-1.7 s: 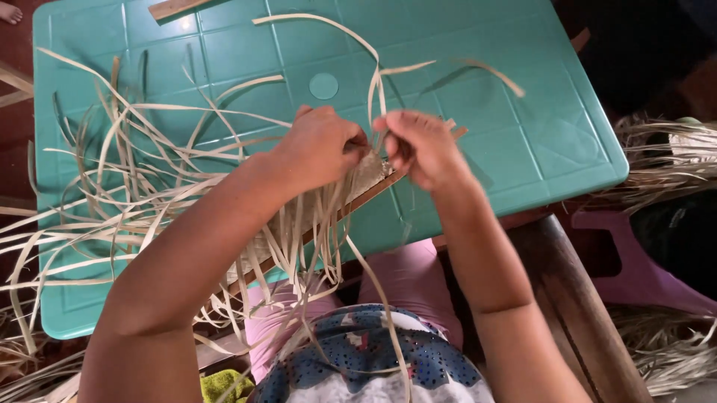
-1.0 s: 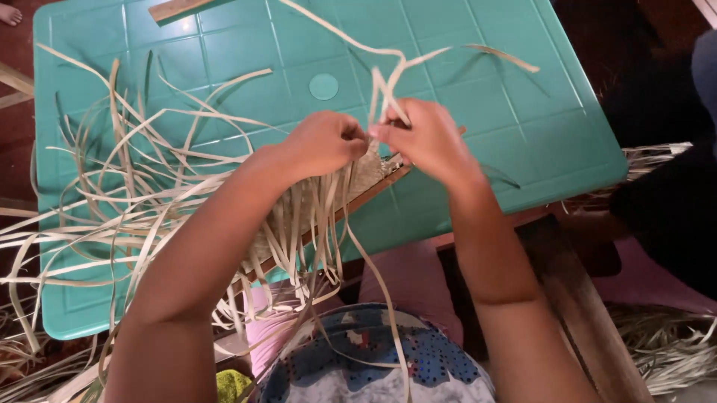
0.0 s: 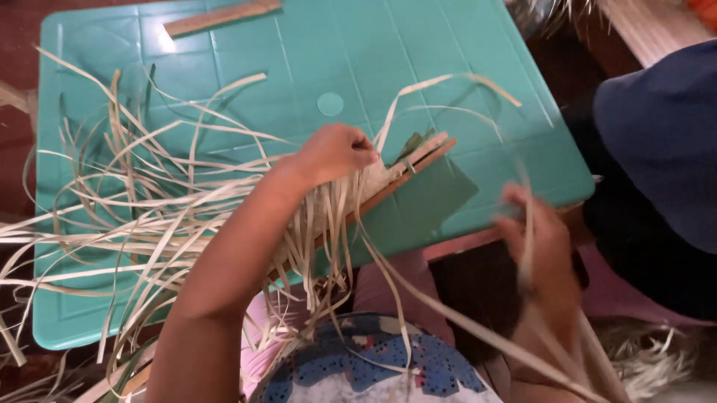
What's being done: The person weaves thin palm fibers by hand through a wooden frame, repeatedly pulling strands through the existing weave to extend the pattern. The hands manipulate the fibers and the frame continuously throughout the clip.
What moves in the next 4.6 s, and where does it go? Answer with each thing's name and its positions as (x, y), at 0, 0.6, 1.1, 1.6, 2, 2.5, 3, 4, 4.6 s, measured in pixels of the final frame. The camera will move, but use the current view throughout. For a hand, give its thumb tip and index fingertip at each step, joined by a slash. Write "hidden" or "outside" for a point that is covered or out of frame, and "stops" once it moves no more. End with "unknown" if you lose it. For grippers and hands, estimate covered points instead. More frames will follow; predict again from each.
woven palm fiber piece on wooden frame: (314, 218) (315, 216) (318, 216) (319, 207) (303, 207) (304, 208) (316, 214) stops
thin palm fiber strip: (524, 196) (411, 42) (468, 101) stops
left hand: (375, 155)/(368, 162) (372, 160)/(370, 154) (370, 129)/(359, 135) (388, 141)/(383, 136) (303, 136)/(283, 132) (314, 110)/(288, 138) (371, 147)/(367, 149) (372, 150)/(368, 152) (384, 150)/(382, 151)
right hand: (507, 217)/(497, 215) (409, 65)/(411, 78) (378, 160)/(382, 158) (382, 156)/(381, 163) (387, 154)/(380, 158) (382, 157)/(381, 161) (385, 162)/(379, 156) (384, 164)/(380, 161) (385, 157)/(383, 162)

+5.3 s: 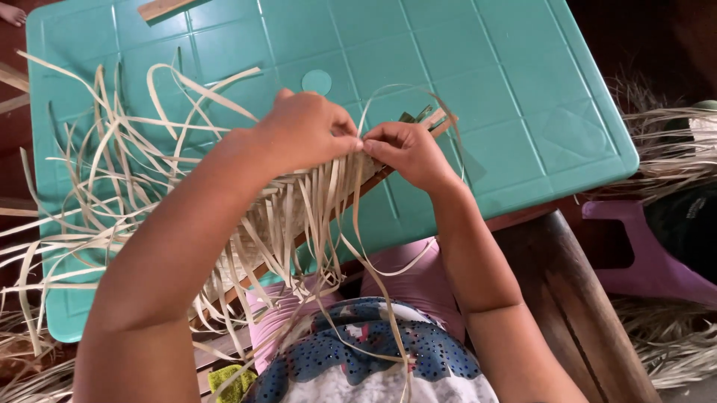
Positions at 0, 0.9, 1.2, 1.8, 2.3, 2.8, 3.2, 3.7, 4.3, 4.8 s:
woven palm fiber piece on wooden frame: (294, 207) (295, 208) (294, 208) (290, 210) (292, 211) (298, 213) (300, 213) (294, 210) (308, 200) (306, 189)
thin palm fiber strip: (431, 95) (431, 95) (431, 95) (421, 89) (431, 96) (415, 92) (390, 18) (378, 96) (421, 52) (426, 55)
left hand: (355, 138)/(349, 144) (353, 141)/(347, 149) (359, 142)/(351, 145) (354, 143)/(351, 148) (354, 139)/(342, 150) (354, 139)/(344, 148) (344, 138)/(340, 143) (339, 133)/(347, 134) (327, 122)/(333, 132) (337, 128)/(341, 130)
right hand: (368, 145)/(364, 146) (366, 153)/(363, 136) (366, 145)/(362, 141) (365, 136)/(370, 129) (366, 136)/(371, 130) (362, 124)/(368, 124) outside (363, 129)/(367, 131) (346, 96)/(350, 101) (353, 97)/(342, 88)

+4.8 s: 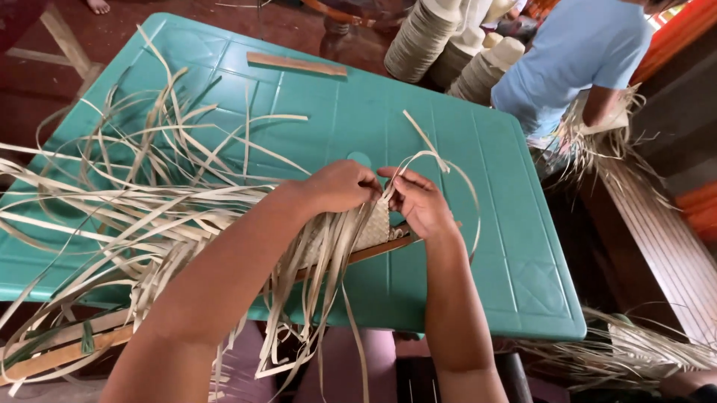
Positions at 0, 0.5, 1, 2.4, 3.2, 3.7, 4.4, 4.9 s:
woven palm fiber piece on wooden frame: (319, 235) (320, 239) (316, 241) (315, 241) (314, 237) (310, 236) (306, 235) (304, 237)
thin palm fiber strip: (462, 174) (439, 175) (443, 171) (460, 203) (452, 223) (457, 216) (456, 220) (462, 230)
left hand: (378, 193)/(377, 198) (380, 191)/(380, 197) (380, 199)/(379, 198) (380, 191)/(382, 197) (384, 185)/(378, 177) (385, 195)/(380, 190) (385, 185)/(383, 177) (382, 169)/(384, 169)
right hand: (395, 179)/(385, 170) (393, 182)/(393, 167) (396, 181)/(396, 168) (397, 193)/(392, 183) (388, 180)/(405, 181) (392, 189)/(399, 179) (392, 191)/(395, 182) (390, 194)/(393, 185)

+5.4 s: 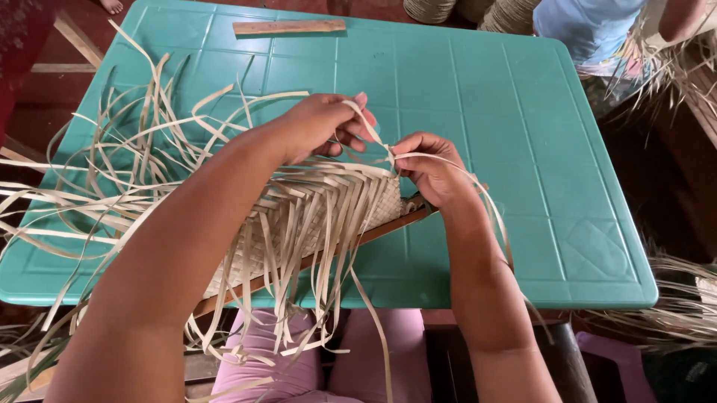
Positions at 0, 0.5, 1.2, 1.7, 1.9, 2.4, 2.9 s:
thin palm fiber strip: (487, 196) (492, 184) (508, 171) (539, 177) (543, 173) (534, 212) (511, 209)
left hand: (362, 109)/(369, 123) (248, 115)/(263, 92) (380, 155)/(385, 149) (350, 165)/(350, 164) (351, 168)/(352, 169) (381, 162)/(382, 161) (380, 165)/(381, 165)
right hand: (396, 163)/(398, 150) (404, 158)/(405, 150) (416, 144)/(405, 140) (438, 176)/(427, 174) (451, 185)/(440, 185) (411, 216)/(403, 170) (396, 197)/(402, 178)

